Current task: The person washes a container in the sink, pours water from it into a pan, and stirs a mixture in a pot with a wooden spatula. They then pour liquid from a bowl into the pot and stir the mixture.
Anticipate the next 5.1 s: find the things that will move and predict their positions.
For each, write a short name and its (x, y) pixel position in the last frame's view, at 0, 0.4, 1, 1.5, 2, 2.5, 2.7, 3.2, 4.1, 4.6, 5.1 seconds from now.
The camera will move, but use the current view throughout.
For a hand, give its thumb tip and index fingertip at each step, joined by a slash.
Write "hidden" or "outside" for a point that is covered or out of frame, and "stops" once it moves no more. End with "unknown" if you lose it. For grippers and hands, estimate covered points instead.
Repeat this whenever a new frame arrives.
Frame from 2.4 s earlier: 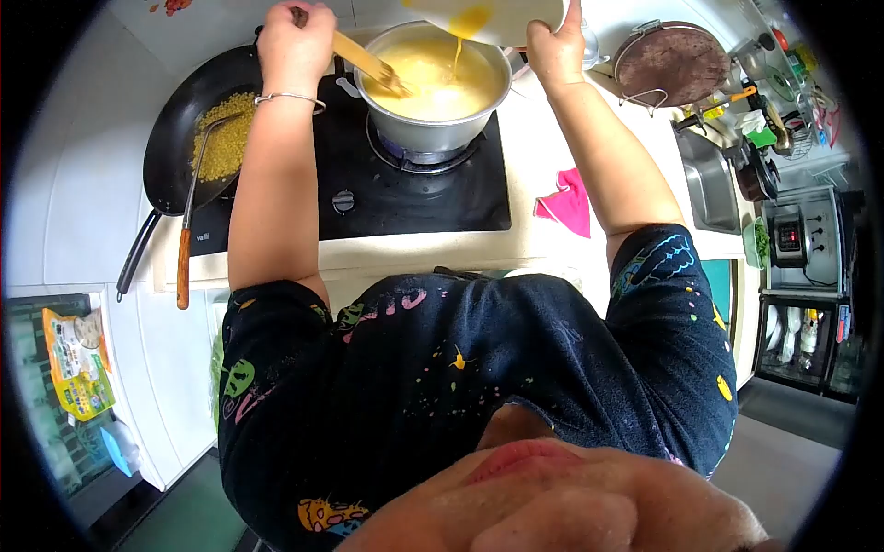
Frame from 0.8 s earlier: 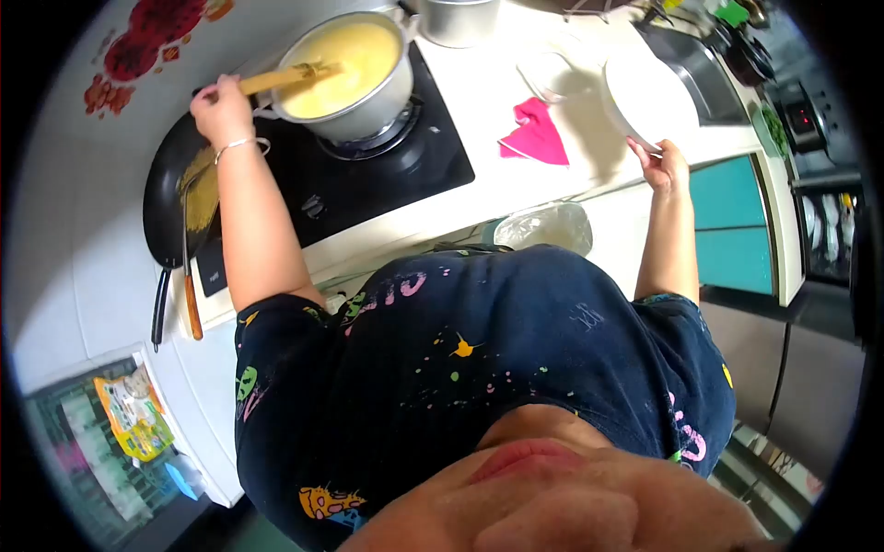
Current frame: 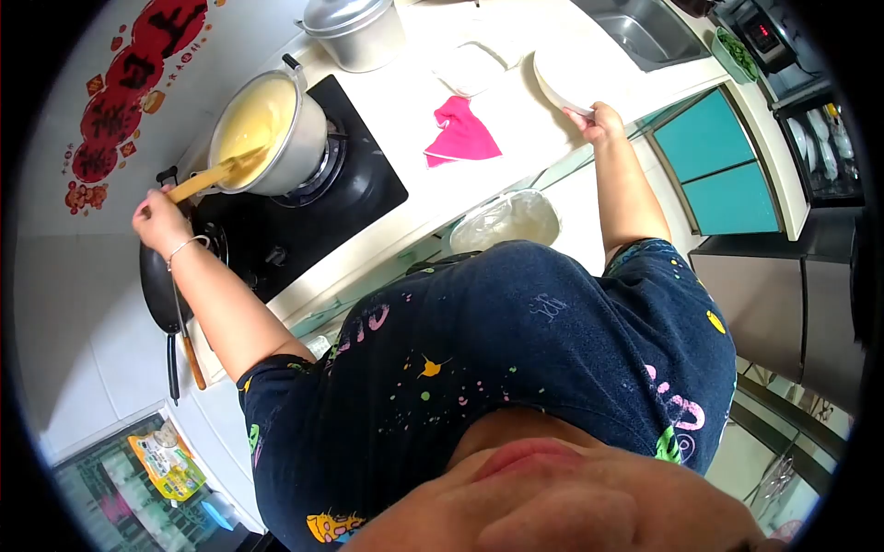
wooden spatula: (204, 179) (193, 198) (200, 157) (188, 165) (203, 167) (202, 185) (210, 171) (204, 189) (202, 178) (208, 179) (193, 190)
left hand: (155, 187)/(157, 193) (138, 206)/(140, 213) (155, 158)/(161, 164) (140, 161)/(141, 170) (163, 176)/(162, 184) (153, 196)/(151, 205) (172, 186)/(169, 196) (154, 203)/(152, 212) (166, 195)/(163, 188) (164, 195)/(162, 188) (148, 206)/(143, 199)
right hand: (591, 103)/(581, 105) (596, 120)/(613, 134) (507, 127)/(518, 148) (505, 130)/(516, 147) stops

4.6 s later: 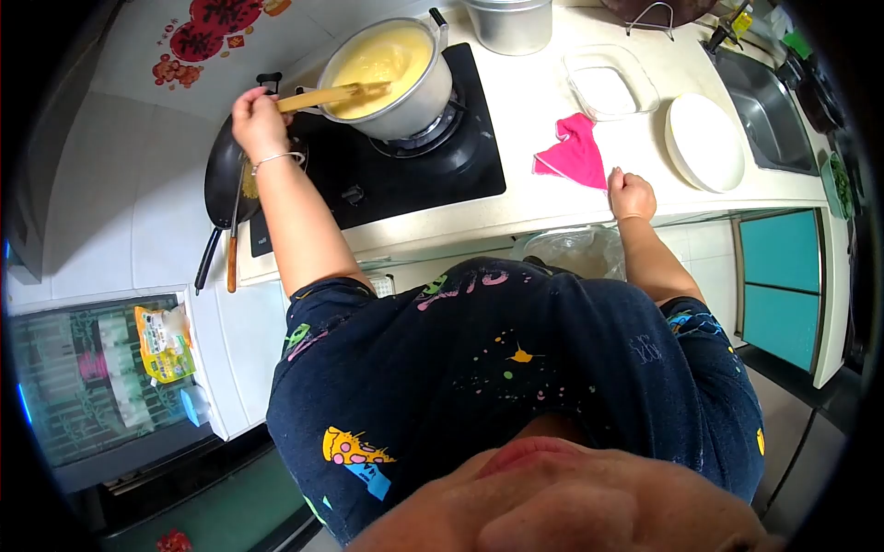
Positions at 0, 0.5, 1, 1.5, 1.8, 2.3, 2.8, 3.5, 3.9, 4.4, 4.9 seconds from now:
wooden spatula: (316, 98) (296, 103) (321, 95) (300, 107) (308, 102) (298, 103) (322, 96) (323, 94) (321, 97) (300, 111) (310, 100)
left hand: (264, 97)/(265, 89) (243, 102)/(240, 94) (267, 100)/(266, 92) (243, 102)/(242, 95) (255, 97)/(256, 90) (245, 105)/(240, 100) (275, 97)/(275, 92) (278, 100)/(276, 93) (275, 102)/(275, 95) (247, 108)/(246, 102) (273, 100)/(271, 96)

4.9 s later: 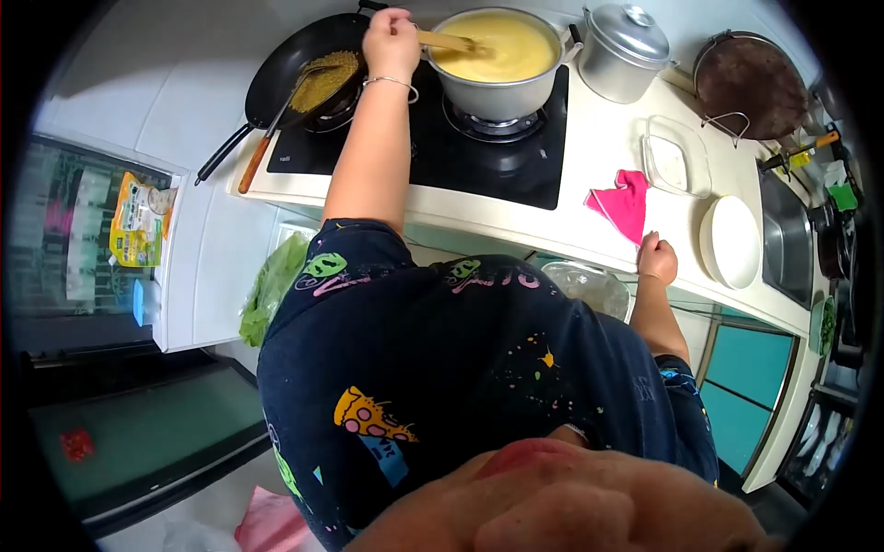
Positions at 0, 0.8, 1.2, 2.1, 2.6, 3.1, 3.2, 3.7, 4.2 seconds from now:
wooden spatula: (437, 39) (450, 45) (449, 43) (414, 41) (456, 32) (435, 29) (427, 23) (460, 31) (436, 32)
left hand: (402, 19)/(402, 15) (407, 19)/(409, 15) (406, 20)/(407, 14) (375, 9)/(374, 3) outside/(412, 0) outside outside outside/(415, 4) outside/(392, 0)

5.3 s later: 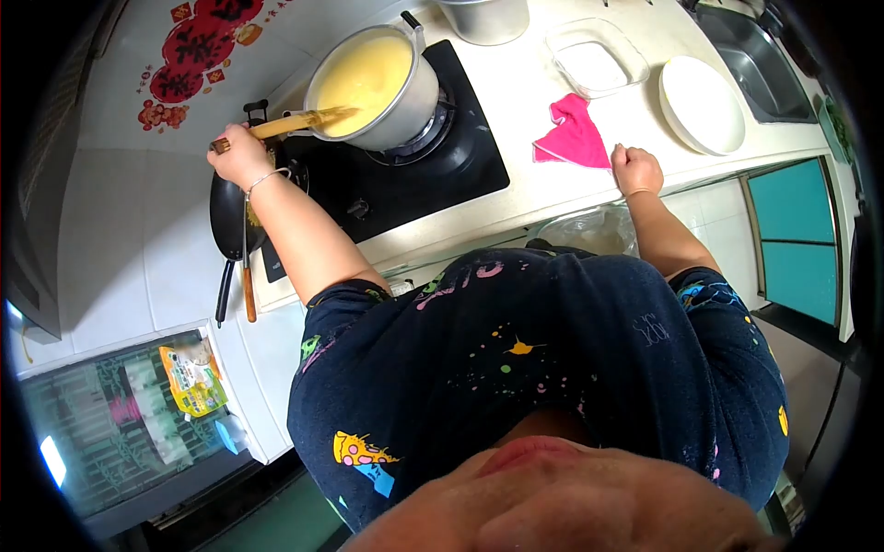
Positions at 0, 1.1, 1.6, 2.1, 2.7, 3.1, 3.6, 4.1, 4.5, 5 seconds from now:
wooden spatula: (282, 126) (304, 152) (311, 149) (304, 153) (294, 165) (297, 165) (306, 148) (326, 134) (294, 134) (298, 106)
clear rectangular container: (595, 58) (599, 58) (563, 0) outside (359, 21) outside outside (598, 65) stops
left hand: (239, 121)/(239, 128) (266, 161)/(261, 167) (293, 151)/(279, 159) (292, 151)/(277, 156) (290, 160)/(275, 162) (296, 164)/(281, 164) (292, 146)/(280, 152) (292, 135)/(286, 148) (231, 141)/(240, 140) (228, 113)/(240, 113)
right hand: (620, 147)/(627, 160) (616, 75)/(615, 83) (602, 0)/(602, 7) outside outside (323, 9)/outside (577, 17)/(576, 16) (613, 85)/(609, 91) (623, 149)/(636, 161) (632, 143)/(639, 161)

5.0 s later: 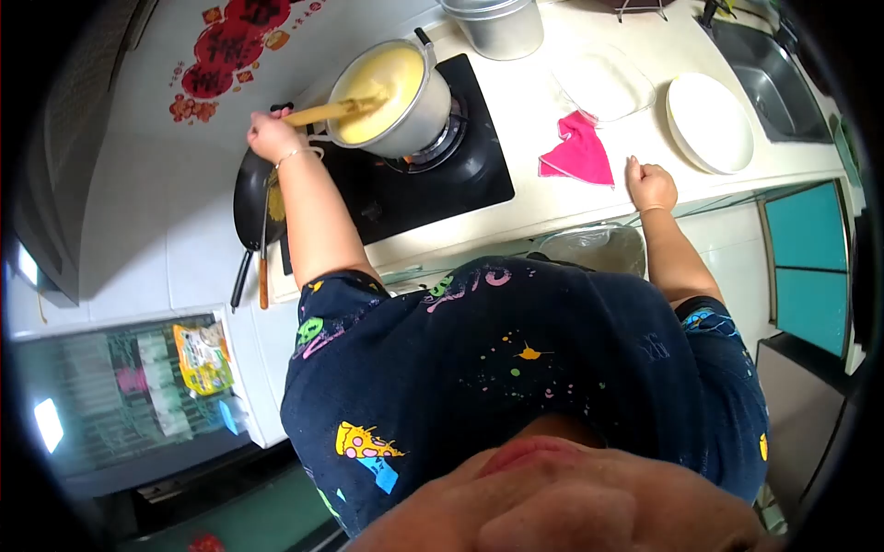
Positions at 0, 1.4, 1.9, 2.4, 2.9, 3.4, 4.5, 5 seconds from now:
wooden spatula: (318, 113) (323, 120) (307, 133) (326, 122) (322, 131) (307, 137) (311, 134) (325, 126)
left hand: (254, 116)/(265, 116) (261, 125)/(270, 128) (243, 137)/(251, 143) (266, 136)/(277, 136) (259, 134)/(267, 137) (251, 141)/(258, 148) (254, 140)/(263, 146) (268, 133)/(276, 136)

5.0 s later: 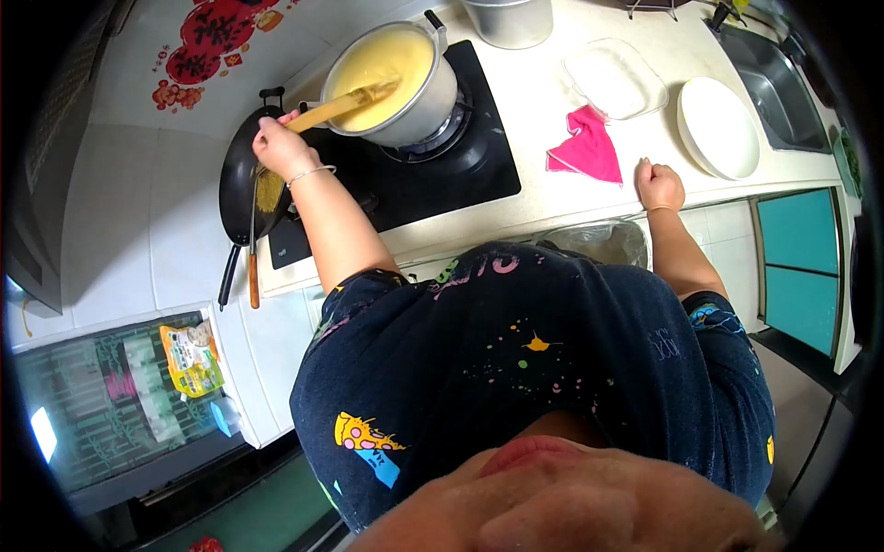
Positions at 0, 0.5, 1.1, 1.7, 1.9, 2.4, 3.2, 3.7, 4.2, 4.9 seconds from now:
wooden spatula: (325, 112) (306, 125) (321, 115) (310, 109) (309, 117) (306, 111) (318, 101) (312, 111) (305, 113) (299, 117)
left hand: (261, 120)/(269, 123) (238, 130)/(248, 134) (261, 120)/(276, 121) (249, 117)/(255, 122) (242, 115)/(250, 119) (243, 116)/(251, 120) (256, 107)/(261, 112) (248, 107)/(253, 113) (248, 116)/(251, 125) (244, 120)/(235, 123)

